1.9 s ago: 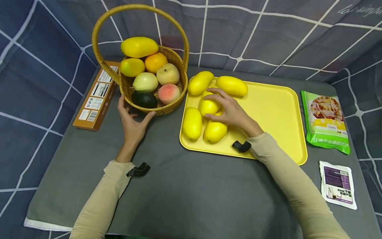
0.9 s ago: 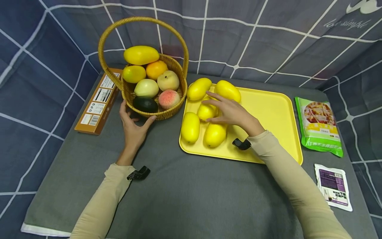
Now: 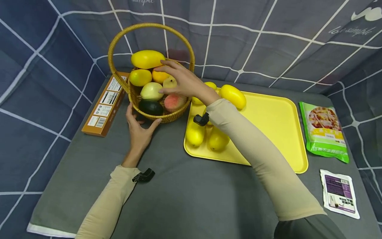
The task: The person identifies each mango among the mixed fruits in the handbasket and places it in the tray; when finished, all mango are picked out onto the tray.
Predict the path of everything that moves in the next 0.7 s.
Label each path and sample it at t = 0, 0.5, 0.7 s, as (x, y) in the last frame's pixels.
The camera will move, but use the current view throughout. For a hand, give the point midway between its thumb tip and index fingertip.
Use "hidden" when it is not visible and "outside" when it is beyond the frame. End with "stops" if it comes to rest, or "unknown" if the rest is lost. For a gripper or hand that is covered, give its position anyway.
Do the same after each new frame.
right hand: (155, 80) (142, 61) (141, 60)

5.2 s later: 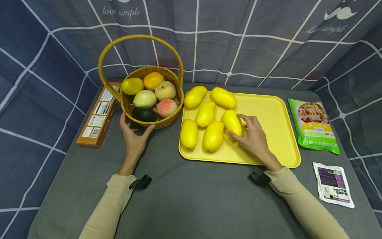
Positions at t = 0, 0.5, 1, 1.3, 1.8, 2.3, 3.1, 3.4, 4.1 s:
right hand: (233, 123) (213, 111) (172, 99) (153, 92) (132, 83) (124, 82) (120, 83) (120, 84) (125, 81)

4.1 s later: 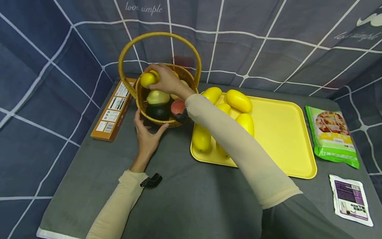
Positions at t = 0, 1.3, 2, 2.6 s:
yellow mango: (150, 79) (187, 95) (238, 103) (268, 116)
right hand: (143, 78) (186, 101) (240, 111) (271, 123)

